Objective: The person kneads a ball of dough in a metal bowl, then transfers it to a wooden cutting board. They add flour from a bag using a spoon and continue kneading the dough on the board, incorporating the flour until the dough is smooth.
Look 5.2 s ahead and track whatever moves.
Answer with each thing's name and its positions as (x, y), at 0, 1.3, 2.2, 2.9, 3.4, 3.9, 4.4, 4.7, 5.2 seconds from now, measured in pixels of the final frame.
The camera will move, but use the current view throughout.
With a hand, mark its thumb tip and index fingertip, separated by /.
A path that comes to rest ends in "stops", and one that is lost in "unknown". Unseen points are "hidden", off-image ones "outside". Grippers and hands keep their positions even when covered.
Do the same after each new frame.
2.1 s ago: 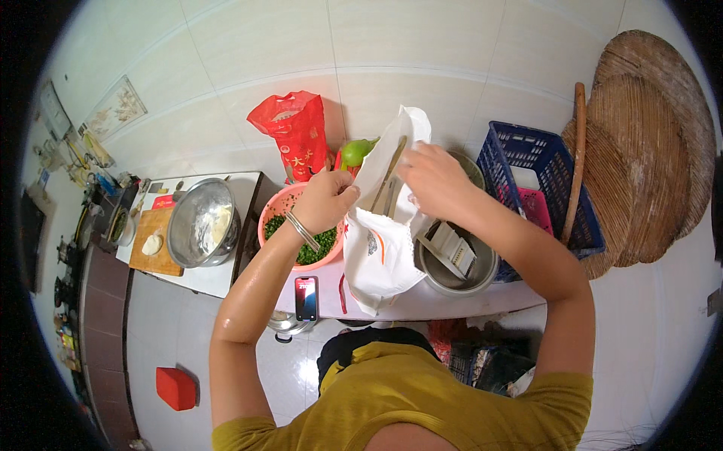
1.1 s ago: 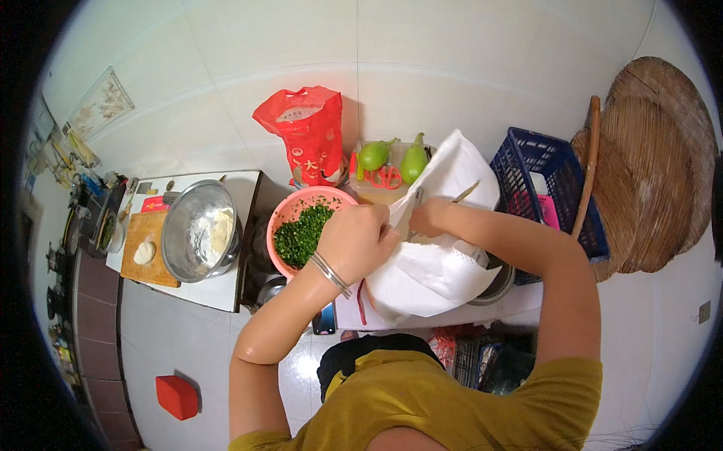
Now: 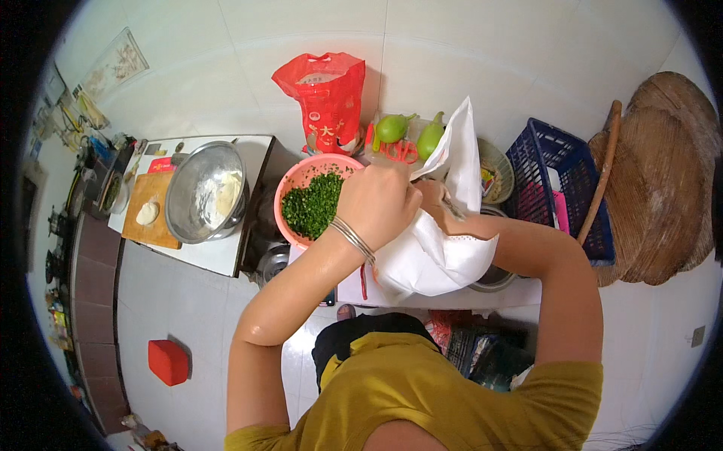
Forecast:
long-handled metal ladle: (450, 205) hidden (487, 196) (510, 189) (526, 186) (522, 177) (521, 185) (527, 177) (542, 154)
left hand: (408, 187)/(397, 190) (414, 210)/(404, 212) (410, 206)/(398, 201) (450, 205)/(456, 184) (450, 200)/(437, 169) (465, 127)/(432, 133) (467, 138)/(439, 128) (430, 111)/(430, 117) (426, 113)/(446, 111)
right hand: (427, 203)/(431, 200) (436, 206)/(437, 199) (494, 194)/(510, 203) (517, 191)/(527, 194) (533, 184)/(549, 200) (525, 177)/(540, 190) (523, 185)/(540, 200) (532, 175)/(550, 189) (553, 152)/(572, 167)

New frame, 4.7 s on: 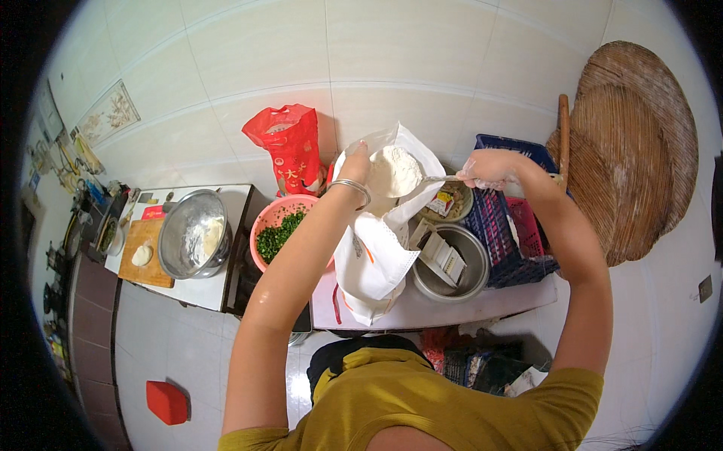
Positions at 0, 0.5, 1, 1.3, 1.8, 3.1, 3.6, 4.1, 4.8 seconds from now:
long-handled metal ladle: (446, 178) (450, 152) (458, 150) (465, 149) (473, 143) (153, 232) (135, 239) (167, 236) (175, 257)
left hand: (360, 142)/(366, 148) (354, 144)/(374, 139) (371, 140)/(388, 130) (373, 139)/(391, 129) (364, 134)/(390, 121) (129, 238)/(140, 218) (124, 250)/(131, 238) (159, 240)/(168, 231) (170, 238)/(179, 238)
right hand: (457, 177)/(476, 186) (467, 150)/(489, 158) (478, 146)/(501, 154) (483, 146)/(507, 152) (494, 138)/(521, 147) (162, 218)/(171, 220) (139, 232)/(145, 232) (172, 232)/(180, 235) (175, 266)/(177, 278)

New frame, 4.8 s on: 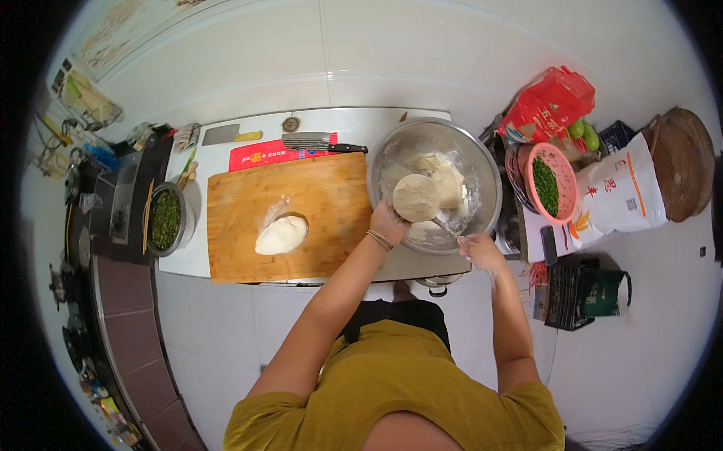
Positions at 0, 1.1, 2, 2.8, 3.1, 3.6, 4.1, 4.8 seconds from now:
long-handled metal ladle: (441, 224) (431, 217) (441, 212) (555, 212) (650, 217) (668, 202) hidden hidden
left hand: (385, 194)/(407, 191) (381, 190)/(397, 190) (389, 181)/(399, 182) (364, 170)/(377, 163) (359, 170)/(371, 160) (391, 183)/(394, 169) (414, 203)/(398, 195) (355, 204)/(370, 193)
right hand: (459, 239)/(464, 254) (441, 239)/(444, 241) (455, 237)/(455, 239) (566, 239)/(562, 247) (650, 241)/(644, 248) (671, 215)/(673, 214) (651, 186)/(649, 180) (478, 209)/(477, 204)

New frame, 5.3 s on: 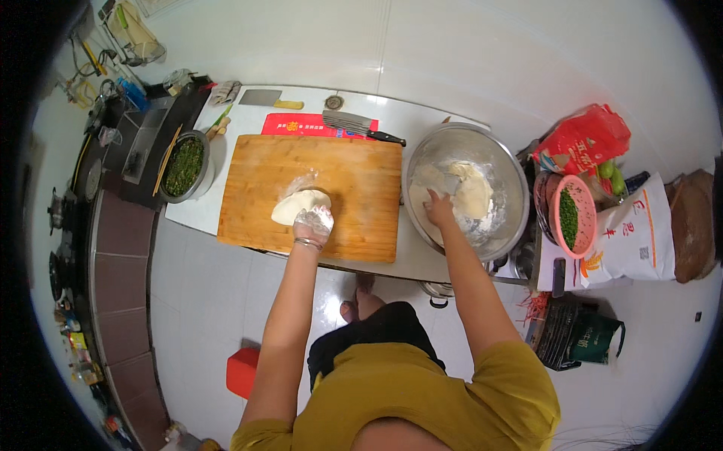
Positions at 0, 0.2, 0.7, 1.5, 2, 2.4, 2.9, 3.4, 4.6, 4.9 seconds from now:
left hand: (301, 204)/(315, 200) (290, 202)/(304, 198) (307, 216)/(294, 199) (278, 226)/(271, 207) (301, 212)/(298, 200) (302, 201)/(299, 202) (306, 186)/(302, 190) (302, 217)/(298, 212) (303, 220)/(300, 214) (306, 197)/(303, 200)
right hand: (425, 205)/(431, 189) (424, 206)/(430, 197) (466, 199)/(461, 199) (286, 200)/(288, 190) (312, 206)/(313, 198) (308, 197)/(317, 192) (317, 186)/(325, 194) (304, 214)/(313, 212) (304, 217)/(315, 213) (316, 200)/(323, 200)

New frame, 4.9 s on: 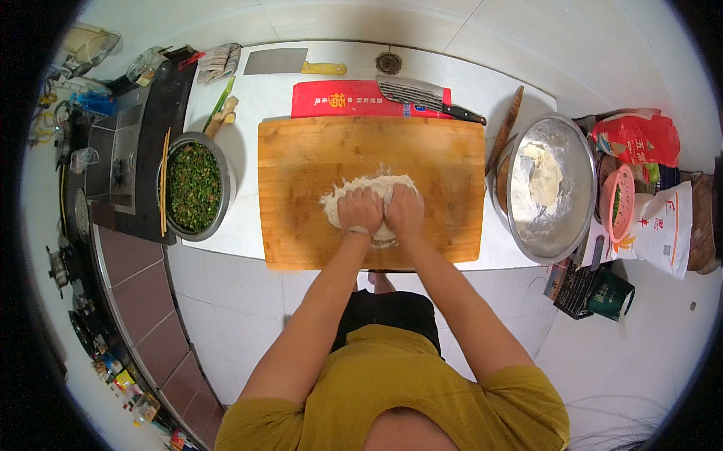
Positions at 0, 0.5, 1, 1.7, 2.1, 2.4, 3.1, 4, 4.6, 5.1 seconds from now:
oval piece of dough: (382, 209) (385, 214) (375, 230) (375, 208) (387, 220) (375, 222) (387, 211) (376, 217) (389, 219) (374, 223)
left hand: (375, 194)/(370, 196) (373, 229)/(364, 203) (374, 227)/(367, 202) (371, 217)/(366, 193) (373, 231)/(382, 217) (369, 248)/(370, 227) (386, 222)/(375, 199) (377, 239)/(368, 213) (388, 231)/(379, 203) (367, 244)/(368, 209)
right hand: (388, 196)/(395, 194) (392, 189)/(407, 191) (376, 201)/(388, 201) (380, 191)/(385, 181) (401, 185)/(400, 201) (379, 215)/(390, 214) (390, 172)/(400, 178) (386, 196)/(392, 188) (395, 185)/(401, 198) (376, 210)/(383, 204)

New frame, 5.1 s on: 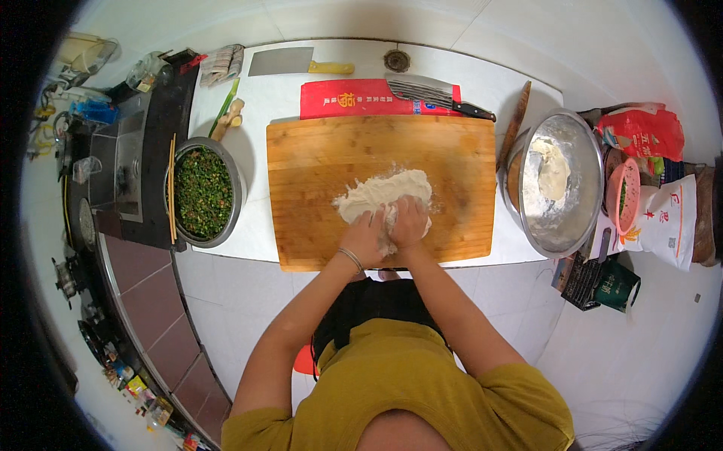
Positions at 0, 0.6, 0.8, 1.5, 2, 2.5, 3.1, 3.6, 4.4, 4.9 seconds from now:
oval piece of dough: (389, 222) (404, 210) (397, 220) (401, 202) (391, 231) (394, 211) (390, 224) (388, 210) (387, 226) (390, 203)
left hand: (382, 243)/(381, 208) (400, 227)/(394, 204) (396, 238)/(395, 224) (402, 222)/(385, 195) (390, 250)/(383, 232) (400, 235)/(385, 200) (399, 241)/(384, 220) (394, 233)/(380, 204) (383, 240)/(381, 219) (392, 216)/(381, 193)
right hand: (390, 209)/(397, 203) (399, 175)/(404, 180) (405, 200)/(411, 201) (394, 177)/(404, 179) (401, 215)/(412, 213) (396, 191)/(403, 184) (397, 207)/(406, 210) (394, 193)/(400, 187) (393, 215)/(399, 211) (393, 188)/(399, 182)

